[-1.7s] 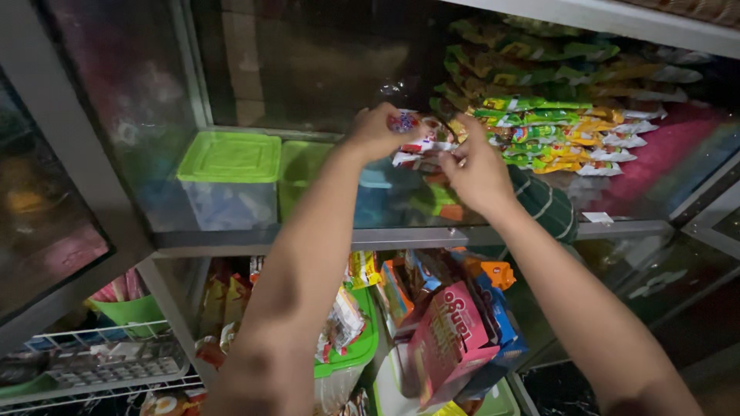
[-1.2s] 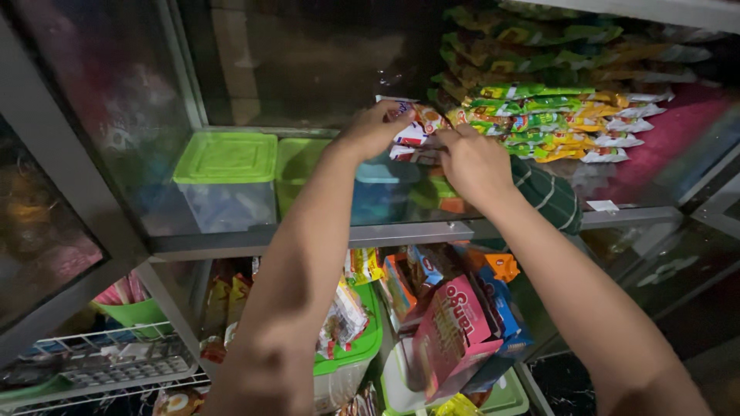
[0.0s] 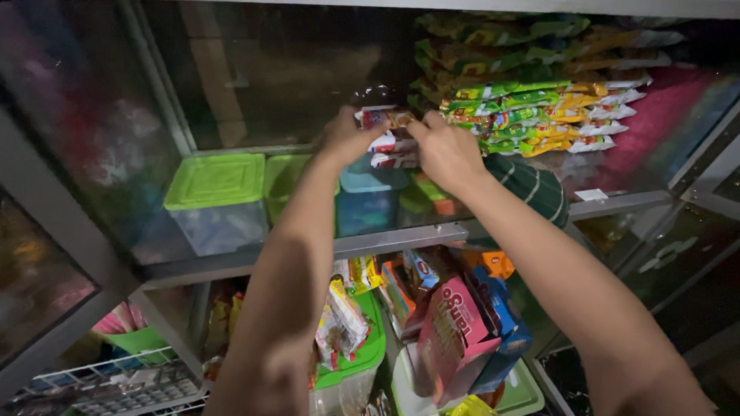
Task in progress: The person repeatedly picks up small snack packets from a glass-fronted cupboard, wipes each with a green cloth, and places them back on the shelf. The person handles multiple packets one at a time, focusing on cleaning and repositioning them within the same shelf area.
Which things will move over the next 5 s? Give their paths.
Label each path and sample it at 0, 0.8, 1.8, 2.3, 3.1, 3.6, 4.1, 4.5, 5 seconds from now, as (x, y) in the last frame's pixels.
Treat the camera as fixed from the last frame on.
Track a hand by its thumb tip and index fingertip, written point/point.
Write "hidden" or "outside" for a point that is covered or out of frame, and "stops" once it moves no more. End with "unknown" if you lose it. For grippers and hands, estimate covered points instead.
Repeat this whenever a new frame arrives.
dark green checked cloth: (533, 188) (533, 188) (533, 188) (533, 188) (533, 188) (510, 178) (425, 215) outside outside
left hand: (389, 122)/(360, 109) (345, 97)/(355, 102) (383, 130)/(379, 131) (399, 147)/(382, 114) (381, 163)/(365, 122) (374, 98)/(349, 108) (381, 208)/(372, 196) outside outside
right hand: (425, 146)/(411, 126) (416, 141)/(409, 112) (428, 154)/(415, 141) (430, 151)/(427, 147) (422, 164)/(426, 162) (487, 189)/(488, 162) (439, 225)/(432, 200) outside/(314, 403) outside/(344, 415)

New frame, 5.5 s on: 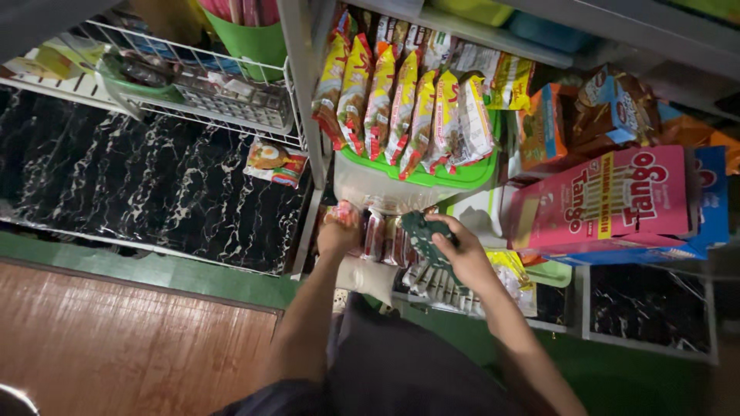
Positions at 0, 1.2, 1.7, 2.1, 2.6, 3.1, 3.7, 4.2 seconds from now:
dark green checked cloth: (425, 237) (545, 231) (533, 218) (528, 253) (489, 227) (507, 222) (485, 231) (492, 223)
white and orange Sedaap noodle packet: (341, 216) (452, 224) (450, 231) (438, 238) (430, 238) (397, 211) (405, 196) (402, 185)
left hand: (356, 219)/(339, 226) (445, 201)/(455, 196) (448, 208)/(444, 241) (431, 206)/(433, 237) (429, 211)/(429, 239) (350, 174)/(371, 202) (342, 167)/(357, 198) (333, 166)/(356, 153)
right hand: (433, 236)/(431, 220) (511, 218)/(541, 192) (494, 197)/(533, 170) (483, 230)/(536, 192) (459, 206)/(486, 186) (517, 201)/(509, 178) (468, 219)/(476, 200) (468, 208)/(484, 191)

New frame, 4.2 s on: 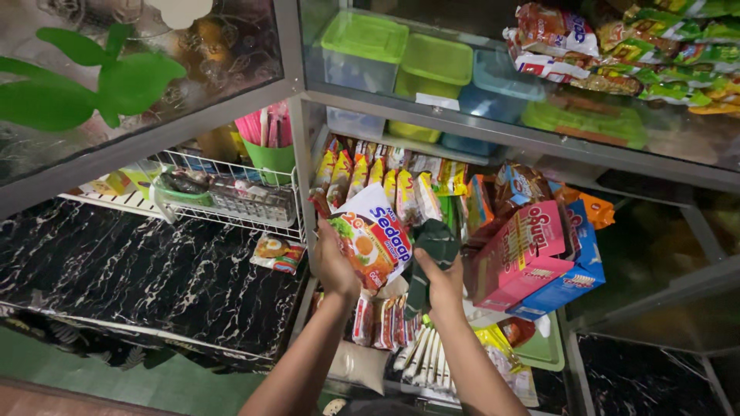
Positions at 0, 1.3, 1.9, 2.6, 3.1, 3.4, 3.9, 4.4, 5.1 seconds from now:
dark green checked cloth: (431, 254) (433, 250) (433, 246) (434, 246) (437, 249) (416, 259) (396, 265) (465, 256) (623, 130)
white and orange Sedaap noodle packet: (370, 239) (373, 234) (373, 231) (370, 230) (356, 224) (347, 223) (343, 223) (395, 210) (525, 46)
left hand: (320, 225)/(337, 219) (321, 218)/(348, 214) (321, 216)/(347, 214) (317, 213)/(346, 206) (297, 211)/(322, 198) (292, 214)/(320, 199) (289, 221)/(317, 209) (360, 222)/(358, 209) (494, 41)/(487, 36)
right hand: (418, 252)/(429, 241) (419, 247)/(431, 236) (420, 244)/(432, 234) (419, 244)/(431, 232) (429, 242)/(436, 232) (422, 257)/(419, 242) (388, 271)/(391, 253) (455, 256)/(462, 234) (605, 142)/(646, 98)

